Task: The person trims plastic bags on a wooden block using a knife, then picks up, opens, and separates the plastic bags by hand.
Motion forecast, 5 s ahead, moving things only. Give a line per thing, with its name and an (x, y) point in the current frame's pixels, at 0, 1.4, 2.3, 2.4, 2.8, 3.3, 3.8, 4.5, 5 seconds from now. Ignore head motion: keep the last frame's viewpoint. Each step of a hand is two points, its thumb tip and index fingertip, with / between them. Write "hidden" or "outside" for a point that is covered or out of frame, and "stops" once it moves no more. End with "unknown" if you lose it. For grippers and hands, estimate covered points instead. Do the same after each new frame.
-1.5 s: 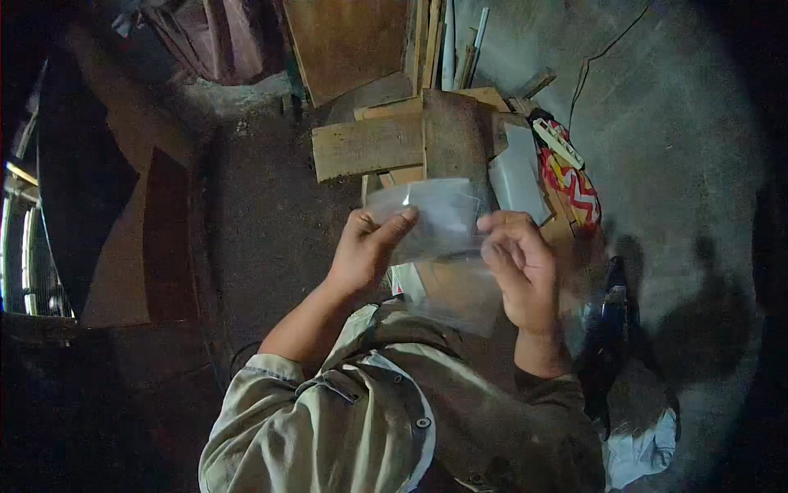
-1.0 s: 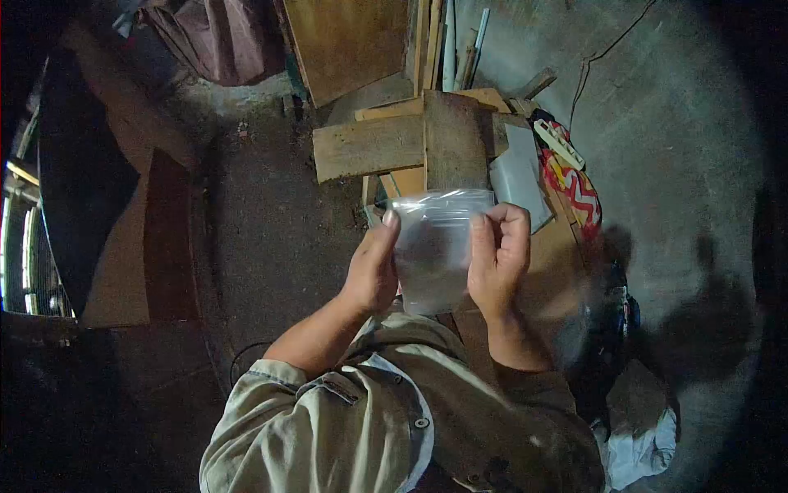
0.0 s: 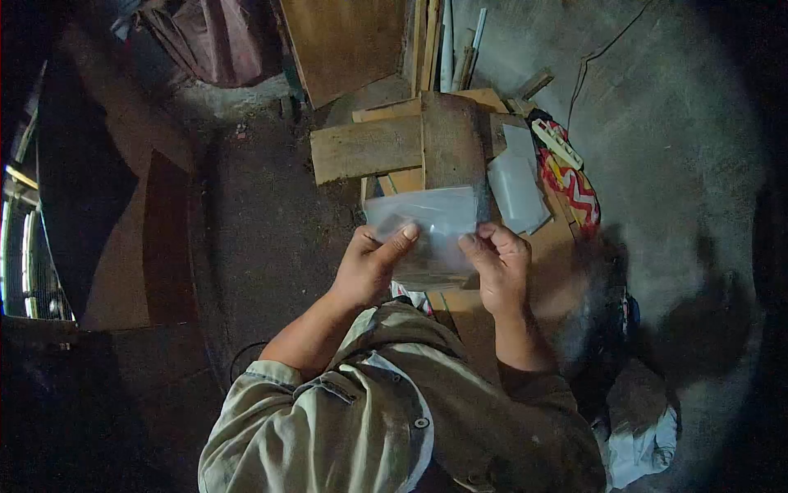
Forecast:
stack of clear plastic bags: (426, 232) (431, 229) (428, 217) (429, 219) (431, 231) (431, 228) (408, 205) (392, 213) (427, 234)
left hand: (411, 228)/(422, 230) (397, 224)/(408, 232) (402, 204)/(415, 209) (408, 211)/(421, 215) (405, 213)/(422, 213) (434, 239)/(436, 226) (388, 192)/(390, 190) (306, 175)/(325, 173) (326, 214)/(325, 210)
right hand: (468, 236)/(463, 234) (502, 223)/(493, 225) (496, 218)/(489, 213) (485, 215)/(481, 211) (475, 215)/(470, 223) (460, 225)/(465, 221) (442, 259)/(455, 224) (479, 263)/(479, 248) (529, 262)/(528, 254)

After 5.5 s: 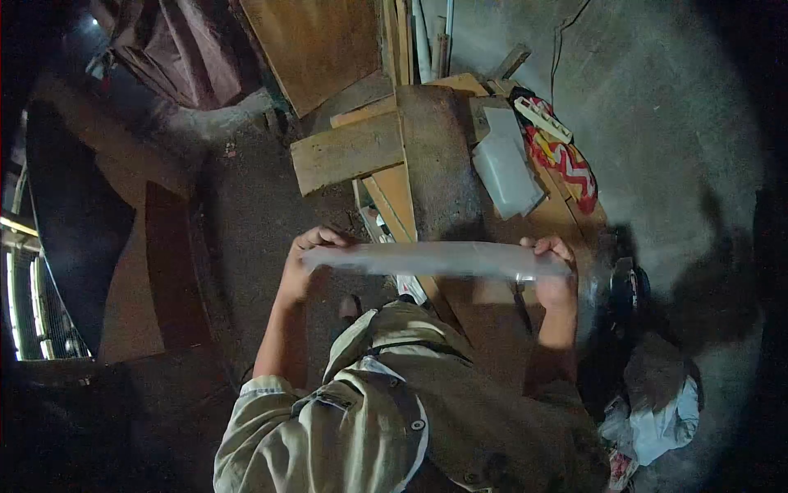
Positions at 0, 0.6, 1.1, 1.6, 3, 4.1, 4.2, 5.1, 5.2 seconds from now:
stack of clear plastic bags: (433, 259) (429, 238) (391, 280) (403, 249) (400, 240) (399, 244) (398, 246) (420, 193) (422, 206)
left hand: (329, 251)/(334, 246) (336, 240)/(338, 227) (384, 252)/(394, 235) (388, 234)/(391, 229) (390, 229)/(395, 223) (376, 224)/(392, 232) (379, 229)/(393, 232) (423, 270)/(425, 261) (421, 267)/(425, 257)
right hand: (551, 252)/(544, 250) (521, 253)/(525, 236) (406, 282)/(414, 235) (433, 218)/(428, 213) (432, 213)/(427, 212) (435, 212)/(427, 216) (434, 213)/(426, 215) (493, 141)/(478, 113) (506, 159)/(496, 130)

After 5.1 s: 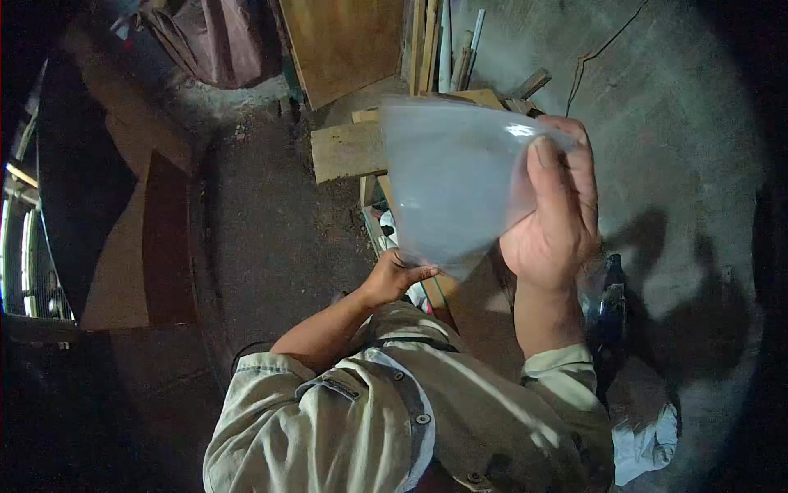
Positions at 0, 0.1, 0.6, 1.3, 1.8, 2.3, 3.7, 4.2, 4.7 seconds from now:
stack of clear plastic bags: (453, 191) (454, 203) (411, 274) (424, 284) (425, 265) (431, 270) (428, 253) (409, 235) (382, 221)
left hand: (435, 269)/(438, 260) (434, 265)/(438, 256) (393, 225)/(402, 203) (420, 276)/(432, 249) (410, 267)/(423, 237) (409, 279)/(421, 252) (424, 254)/(429, 252) (394, 214)/(397, 210) (346, 193)/(352, 180)
right hand: (545, 149)/(535, 123) (556, 165)/(550, 140) (479, 283)/(472, 277) (468, 259)/(461, 250) (466, 267)/(460, 260) (475, 248)/(464, 241) (457, 244)/(454, 236) (438, 265)/(442, 239) (440, 294)/(453, 267)

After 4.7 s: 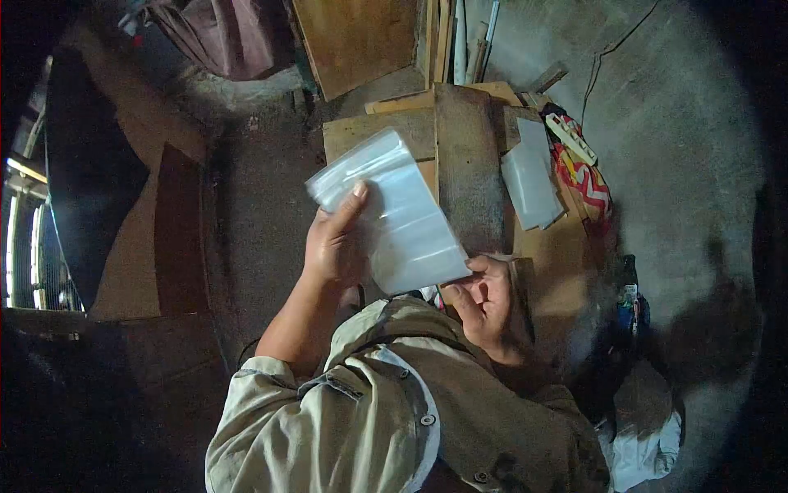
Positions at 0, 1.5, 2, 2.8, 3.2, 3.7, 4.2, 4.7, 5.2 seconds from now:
stack of clear plastic bags: (394, 216) (422, 234) (438, 273) (443, 229) (431, 254) (434, 260) (434, 262) (440, 260) (458, 255)
left hand: (357, 186)/(364, 173) (383, 223)/(387, 216) (387, 255)/(396, 244) (403, 228)/(411, 204) (423, 241)/(427, 235) (429, 246)/(433, 239) (429, 246)/(433, 242) (437, 251)/(440, 244) (453, 248)/(453, 245)
right hand: (452, 291)/(466, 264) (459, 266)/(455, 254) (480, 278)/(478, 268) (467, 262)/(468, 246) (457, 252)/(455, 246) (459, 243)/(455, 233) (464, 236)/(459, 234) (469, 235)/(467, 233) (488, 231)/(487, 234)

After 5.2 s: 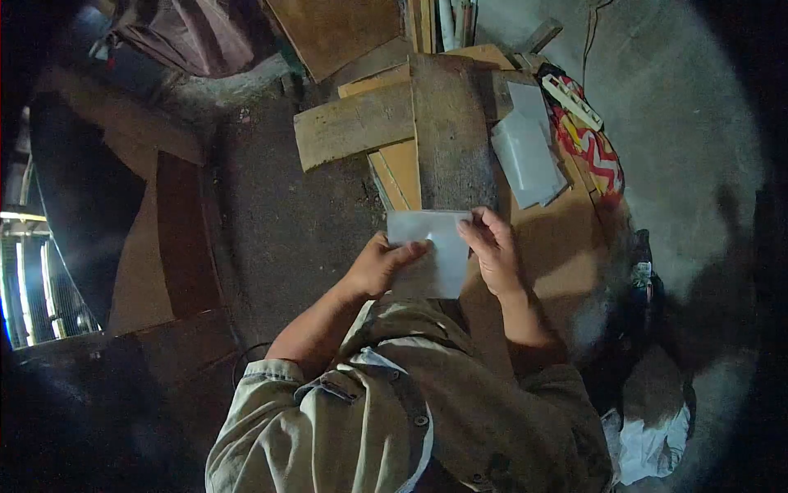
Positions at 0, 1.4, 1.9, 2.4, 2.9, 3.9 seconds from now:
stack of clear plastic bags: (430, 253) (404, 265) (395, 275) (397, 274) (388, 273) (393, 277)
left hand: (423, 246)/(426, 241) (390, 274)/(396, 262) (384, 281)/(390, 274) (384, 287)/(387, 283) (381, 277)/(386, 267) (387, 281)/(391, 282)
right hand: (462, 225)/(462, 227) (460, 279)/(455, 261) (436, 300)/(430, 275) (449, 278)/(436, 268) (430, 297)/(440, 279) (434, 284)/(444, 265)

